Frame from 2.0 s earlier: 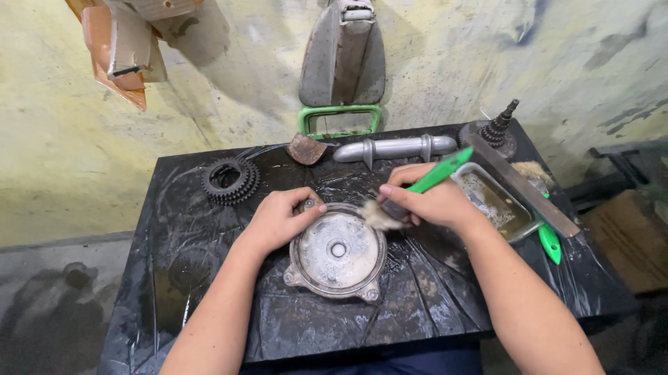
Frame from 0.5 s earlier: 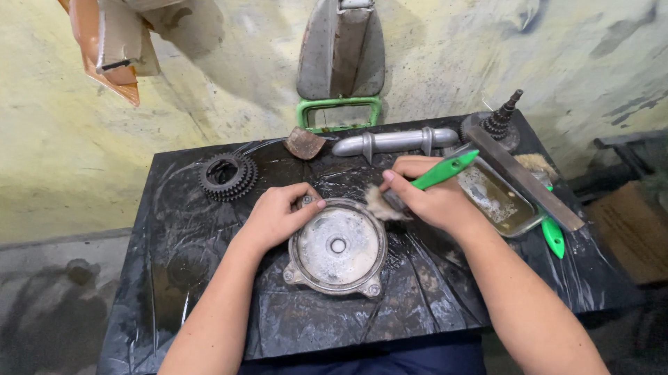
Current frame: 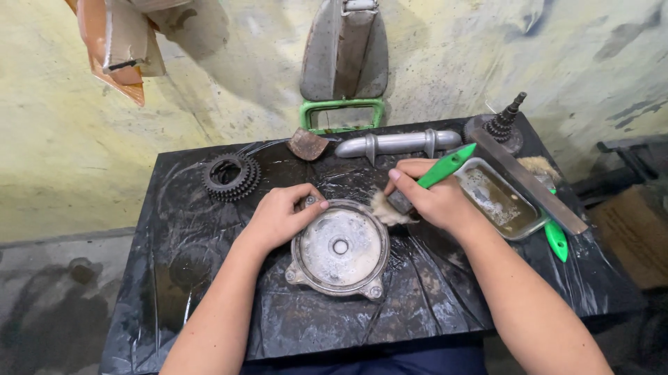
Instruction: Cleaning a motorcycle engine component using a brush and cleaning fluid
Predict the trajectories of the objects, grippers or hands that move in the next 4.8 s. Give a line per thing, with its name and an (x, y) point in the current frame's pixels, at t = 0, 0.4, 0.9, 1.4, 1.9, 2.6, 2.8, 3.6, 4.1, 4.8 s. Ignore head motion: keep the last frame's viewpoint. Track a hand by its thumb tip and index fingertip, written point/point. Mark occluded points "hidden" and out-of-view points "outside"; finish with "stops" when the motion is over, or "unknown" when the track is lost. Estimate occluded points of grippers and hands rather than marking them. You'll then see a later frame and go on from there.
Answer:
right hand: (391, 168)/(389, 193) (383, 177)/(383, 200) (384, 175)/(384, 199) (387, 172)/(383, 195) (383, 173)/(383, 194) (378, 176)/(381, 193) (382, 176)/(387, 198) (383, 175)/(385, 199) (384, 170)/(384, 184) (384, 181)/(386, 198)

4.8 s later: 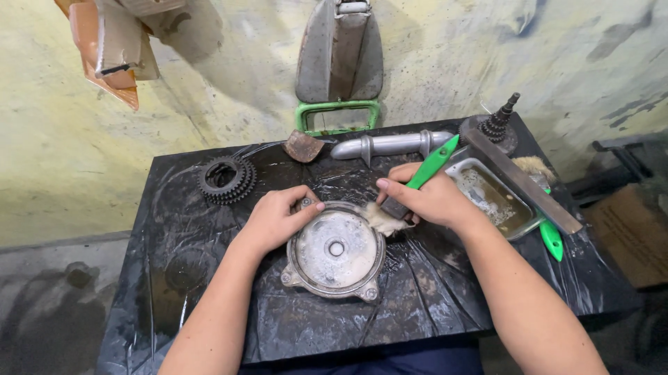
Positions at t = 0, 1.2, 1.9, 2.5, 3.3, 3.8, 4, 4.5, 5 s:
left hand: (320, 209)/(319, 207) (314, 213)/(306, 218) (318, 218)/(320, 198) (316, 223)/(319, 208) (326, 211)/(314, 212) (317, 196)/(309, 217) (316, 205)/(313, 212) (313, 208)/(313, 207) (319, 211)/(319, 184)
right hand: (379, 183)/(382, 199) (378, 172)/(379, 186) (379, 183)/(382, 199) (379, 176)/(379, 187) (374, 179)/(374, 191) (378, 184)/(380, 198) (379, 184)/(379, 201) (378, 181)/(379, 200) (376, 185)/(375, 205)

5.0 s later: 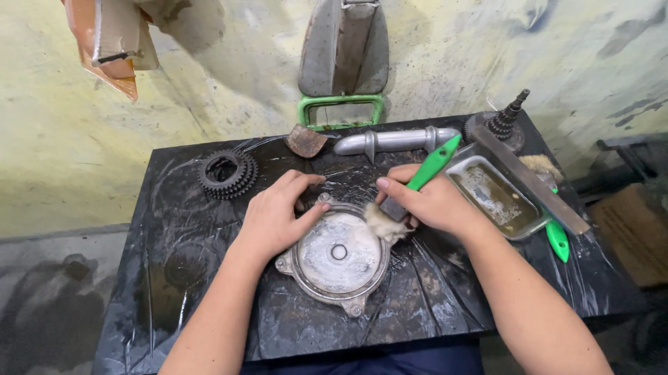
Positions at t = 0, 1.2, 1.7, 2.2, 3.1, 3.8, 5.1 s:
green-handled paintbrush: (414, 183) (413, 186) (406, 194) (361, 224) (366, 246) (362, 245) (362, 223)
left hand: (323, 208)/(322, 181) (324, 207)/(323, 209) (323, 204)/(321, 213) (313, 190)/(322, 205) stops
right hand: (381, 183)/(380, 203) (374, 187)/(377, 196) (375, 205)/(365, 192) (343, 227)/(333, 222) (335, 250)/(347, 259) (329, 252)/(333, 255) (338, 223)/(336, 221)

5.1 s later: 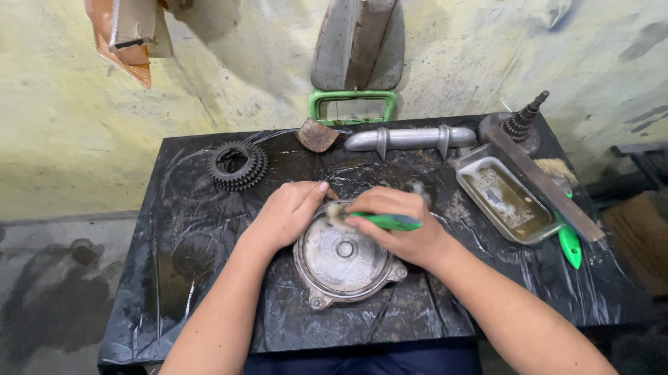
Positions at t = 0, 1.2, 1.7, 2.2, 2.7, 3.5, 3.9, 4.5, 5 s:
green-handled paintbrush: (374, 220) (380, 238) (379, 232) (374, 234) (374, 229) (380, 230) (375, 239) (372, 237) (367, 232)
right hand: (349, 218)/(347, 216) (351, 241)/(353, 251) (348, 230)/(345, 235) (345, 229)/(344, 233) (347, 224)/(344, 227) (357, 224)/(364, 235) (343, 239)/(351, 250) (339, 244)/(341, 249) (340, 234)/(335, 235)

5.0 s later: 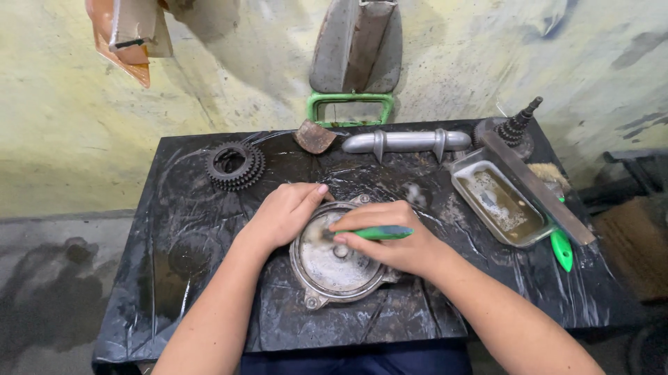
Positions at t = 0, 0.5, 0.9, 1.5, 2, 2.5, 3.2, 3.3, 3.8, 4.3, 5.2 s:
green-handled paintbrush: (363, 233) (361, 228) (372, 231) (378, 220) (372, 228) (362, 245) (372, 236) (381, 225) (379, 217) (355, 233) (363, 227)
left hand: (325, 185)/(331, 201) (323, 183)/(328, 203) (325, 181)/(328, 204) (324, 181)/(330, 203) (324, 182)/(331, 202) (323, 181)/(331, 201) (328, 187)/(325, 207) (331, 198)/(330, 207) (331, 213)/(325, 214) (331, 214)/(324, 215) (317, 175)/(324, 215)
right hand: (337, 235)/(332, 235) (337, 226)/(332, 225) (352, 224)/(353, 233) (360, 208)/(369, 226) (353, 222)/(364, 237) (331, 243)/(341, 259) (344, 231)/(353, 250) (355, 211)/(362, 229) (357, 202)/(368, 220) (331, 226)/(328, 233) (340, 217)/(339, 218)

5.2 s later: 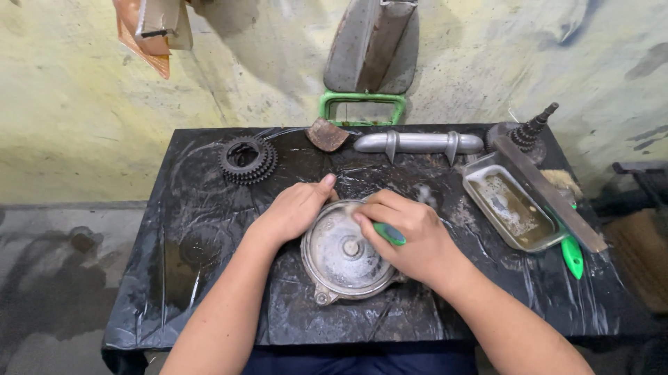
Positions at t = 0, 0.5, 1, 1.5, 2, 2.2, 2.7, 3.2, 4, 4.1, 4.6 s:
round metal engine cover: (351, 248) (352, 248) (352, 248) (352, 249) (353, 248) (353, 248) (353, 248) (352, 248) (352, 250) (353, 249) (361, 222)
green-handled paintbrush: (378, 226) (366, 232) (378, 237) (374, 228) (383, 212) (387, 206) (393, 217) (390, 226) (389, 231) (421, 221) (480, 188)
left hand: (332, 173)/(336, 213) (333, 175)/(335, 212) (336, 178)/(335, 212) (343, 187)/(344, 207) (343, 190)/(345, 207) (343, 190)/(344, 208) (341, 194)/(337, 212) (339, 195)/(335, 212) (346, 213)/(344, 210) (346, 212)/(345, 208) (340, 187)/(342, 178)
right hand: (355, 215)/(353, 216) (343, 224)/(340, 222) (351, 234)/(349, 237) (348, 225)/(348, 220) (360, 205)/(363, 209) (364, 196)/(373, 196) (372, 206)/(385, 224) (368, 218)/(385, 236) (362, 226)/(358, 230) (395, 204)/(387, 216) (502, 162)/(458, 164)

